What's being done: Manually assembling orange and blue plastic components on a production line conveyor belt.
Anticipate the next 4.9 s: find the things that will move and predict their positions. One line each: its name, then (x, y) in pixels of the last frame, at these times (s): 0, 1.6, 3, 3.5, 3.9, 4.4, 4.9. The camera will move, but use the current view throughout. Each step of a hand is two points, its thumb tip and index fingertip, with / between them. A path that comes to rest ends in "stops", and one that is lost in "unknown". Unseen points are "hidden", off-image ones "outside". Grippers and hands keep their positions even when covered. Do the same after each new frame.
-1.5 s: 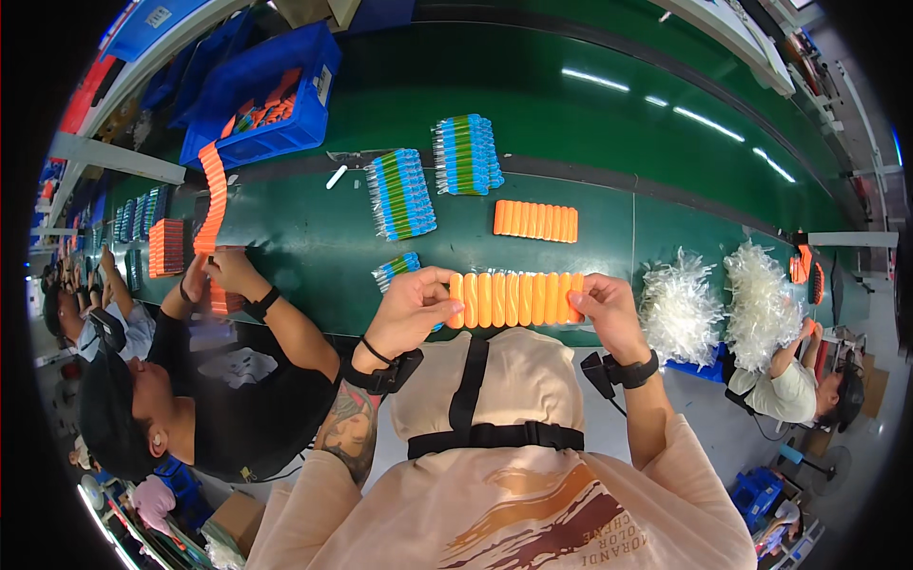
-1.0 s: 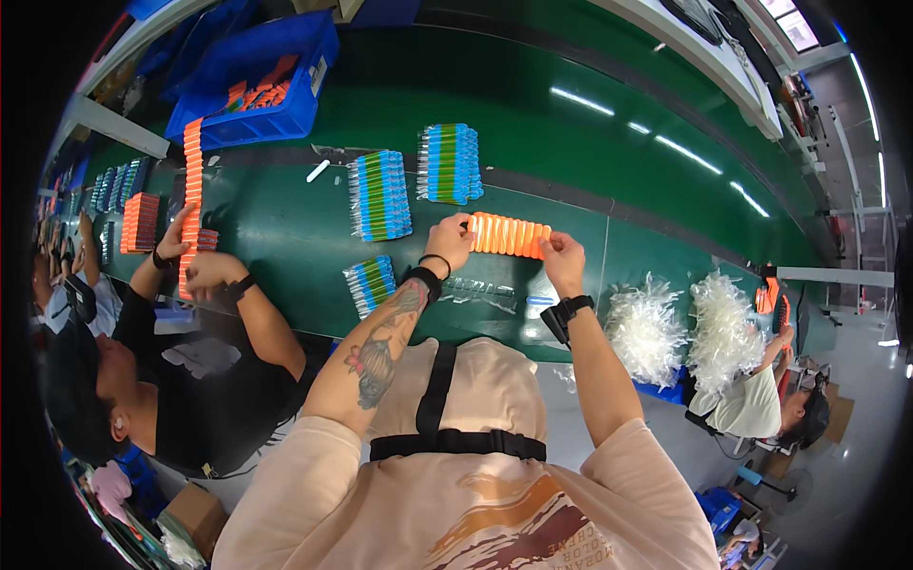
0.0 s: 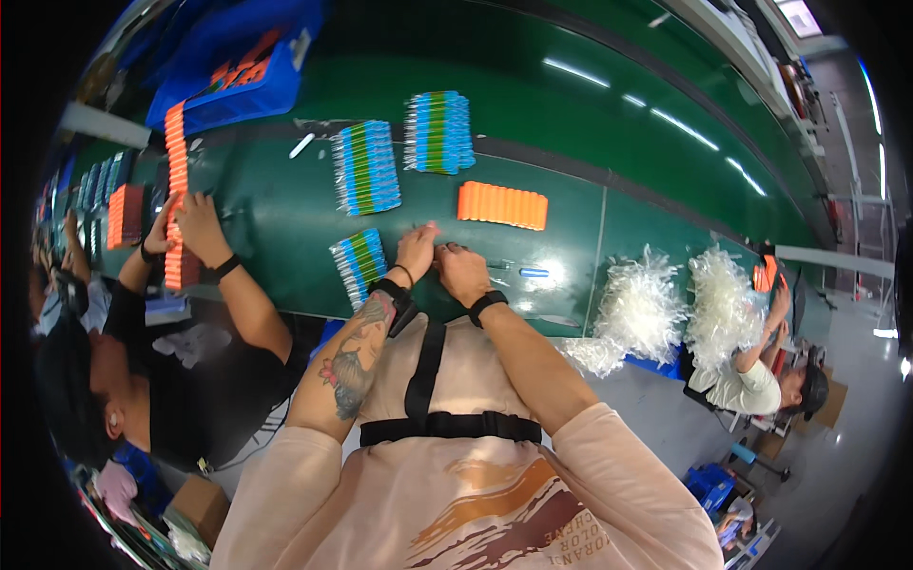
orange ribbed strip with blue-green back: (361, 266) (361, 266) (361, 266) (361, 266) (361, 266) (355, 276) (331, 263)
left hand: (427, 228)/(431, 235) (368, 245)/(372, 245) (349, 296)/(350, 288) (329, 299)/(334, 298) (364, 335)/(365, 321) (381, 331)/(376, 301) (380, 323)/(376, 304)
right hand: (434, 262)/(439, 255) (503, 292)/(505, 289) (368, 291)/(378, 288) (377, 281)/(377, 286) (361, 284)/(360, 295) (354, 292)/(365, 289) (312, 241)/(312, 254)

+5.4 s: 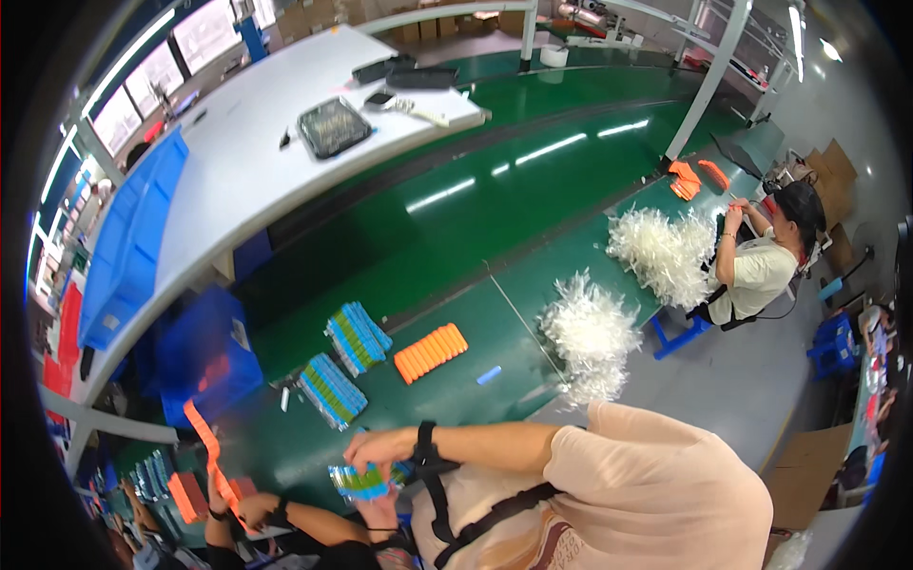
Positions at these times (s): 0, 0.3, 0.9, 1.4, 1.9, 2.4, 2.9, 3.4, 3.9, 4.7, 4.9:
orange ribbed strip with blue-green back: (364, 482) (418, 461) (449, 429) (434, 409) (438, 413) (440, 413) (435, 417) stops
small blue stick tool: (488, 375) (488, 375) (488, 375) (488, 376) (487, 378) (471, 382) (445, 390) (434, 397) (464, 380) (416, 404) (421, 400)
clear plastic backing strip: hidden (431, 477) hidden hidden (443, 398) (442, 397) (432, 400) (429, 402) (441, 396) hidden hidden
left hand: (354, 477)/(372, 468) (365, 464)/(387, 459) (437, 449)/(444, 440) (418, 426)/(421, 418) (435, 442)/(427, 432) (440, 429)/(422, 430) (436, 428)/(429, 432) (434, 426)/(430, 430) (434, 422)/(435, 433) (439, 426)/(435, 429) (440, 429)/(433, 433)
right hand: (360, 466)/(362, 467) (426, 441)/(423, 441) (496, 416)/(486, 413) (480, 397)/(475, 395) (486, 383)/(481, 374) (472, 383)/(471, 373) (449, 391)/(458, 386) (442, 399)/(446, 395) (465, 389)/(472, 383) (427, 414)/(428, 409) (436, 409)/(437, 405)

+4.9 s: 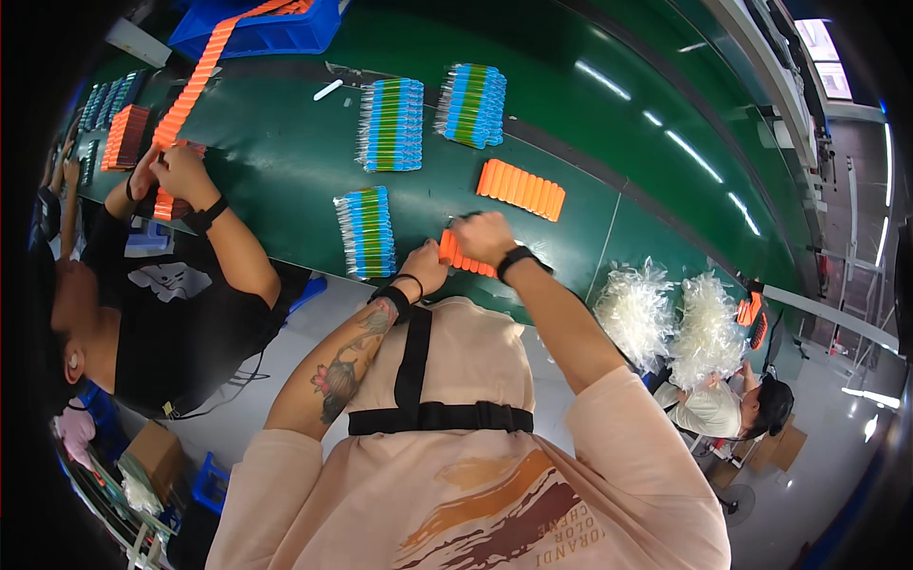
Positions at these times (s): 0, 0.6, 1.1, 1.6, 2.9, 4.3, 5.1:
orange ribbed strip with blue-green back: (468, 258) (485, 247) (468, 250) (486, 231) (466, 228) (471, 229) (479, 226)
small blue stick tool: (462, 218) hidden hidden (556, 283) stops
left hand: (446, 258)/(434, 254) (438, 252)/(441, 249) (437, 254)/(430, 247) (448, 209)/(439, 220) (457, 215)/(450, 226) stops
right hand: (465, 239)/(468, 235) (436, 236)/(439, 233) (532, 270)/(538, 273) (500, 240)/(506, 221) (474, 240)/(485, 237) (478, 245)/(498, 236) (495, 242)/(501, 227)

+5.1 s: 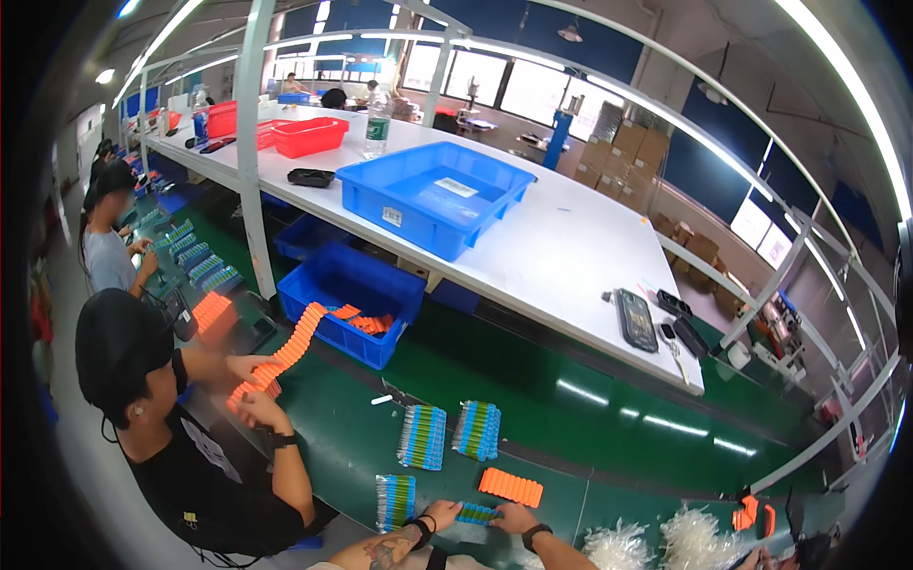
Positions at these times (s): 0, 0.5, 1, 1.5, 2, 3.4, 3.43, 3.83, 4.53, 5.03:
orange ribbed strip with blue-green back: (478, 513) (479, 515) (480, 522) (480, 520) (478, 521) (482, 522) (483, 522) (483, 520) (481, 528) (482, 532)
left hand: (461, 502)/(455, 510) (463, 504)/(455, 512) (464, 505)/(457, 513) (463, 506)/(456, 513) (461, 506)/(459, 504) (463, 521)/(472, 510) (463, 521)/(471, 510) (461, 523)/(469, 513) (460, 533)/(457, 532) (448, 522)/(445, 527)
right hand: (490, 523)/(495, 514) (492, 526)/(499, 520) (492, 510)/(501, 522) (494, 507)/(502, 520) (491, 520)/(501, 526) (494, 538)/(501, 522) (494, 538)/(501, 523) (499, 533)/(501, 521) (501, 538)/(502, 537) (509, 532)/(506, 527)

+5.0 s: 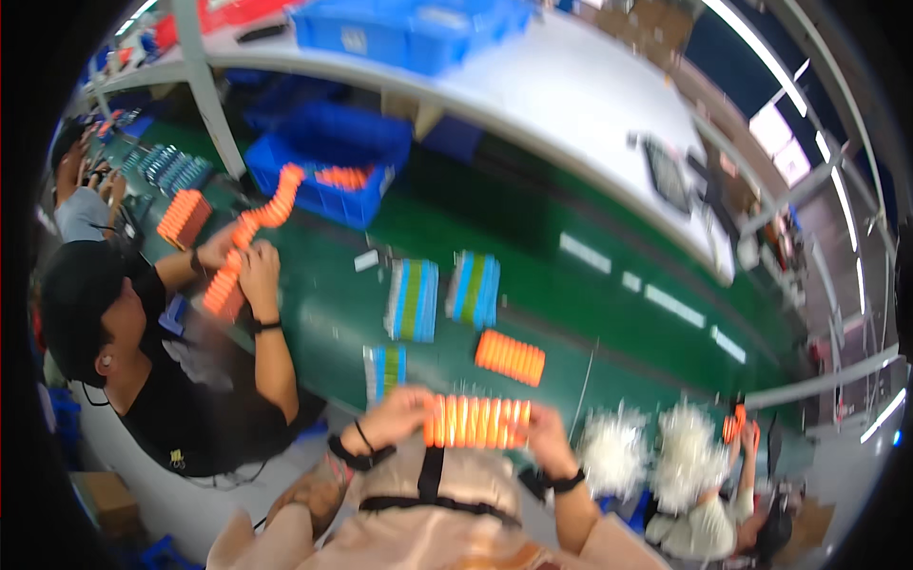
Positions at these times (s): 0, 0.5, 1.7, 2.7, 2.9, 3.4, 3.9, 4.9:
orange ribbed strip with blue-green back: (478, 422) (477, 412) (489, 452) (457, 466) (463, 462) (473, 458) (480, 458) (457, 444)
left hand: (440, 410)/(437, 417) (427, 381)/(433, 394) (491, 450)/(479, 445) (456, 457)/(453, 460) (464, 455)/(460, 457) (477, 452)/(467, 454) (484, 448)/(478, 448) (473, 430)/(462, 431)
right hand: (508, 422)/(505, 415) (523, 423)/(517, 416) (500, 442)/(504, 434) (467, 458)/(463, 452) (472, 455)/(471, 450) (488, 451)/(486, 445) (493, 447)/(491, 444) (475, 425)/(471, 420)

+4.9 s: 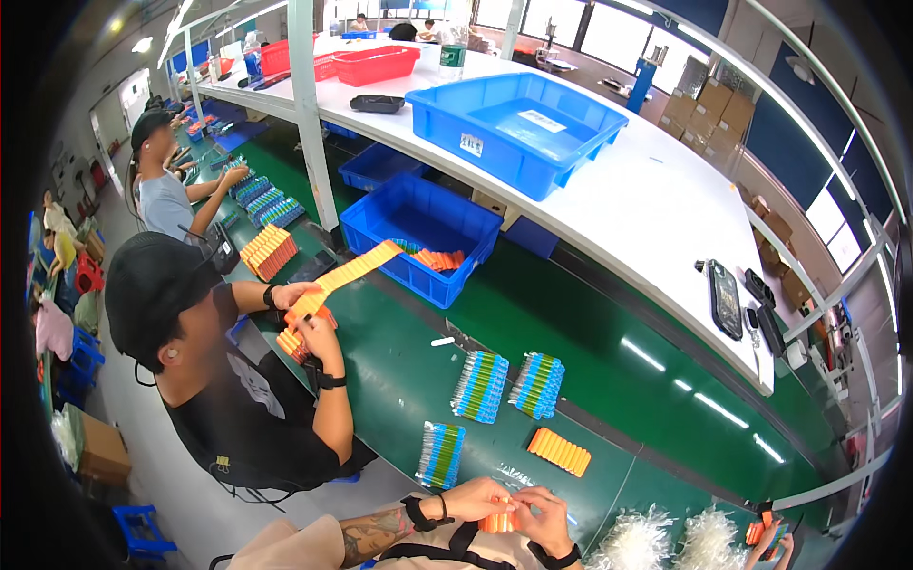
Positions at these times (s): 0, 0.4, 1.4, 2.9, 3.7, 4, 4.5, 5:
orange ribbed strip with blue-green back: (499, 517) (507, 521) (518, 510) (514, 524) (517, 501) (539, 468) (562, 452) (560, 450)
left hand: (517, 507)/(505, 507) (521, 512)/(513, 511) (528, 497)/(528, 505) (500, 530)/(518, 520) (482, 497)/(493, 486) (514, 453)/(521, 443) (540, 450)/(546, 425) (529, 450)/(546, 423)
right hand: (520, 503)/(517, 498) (523, 509)/(523, 503) (540, 513)/(543, 510) (532, 513)/(523, 511) (557, 501)/(553, 505) (569, 481)/(568, 483) (574, 467)/(594, 454) (568, 473)/(585, 447)

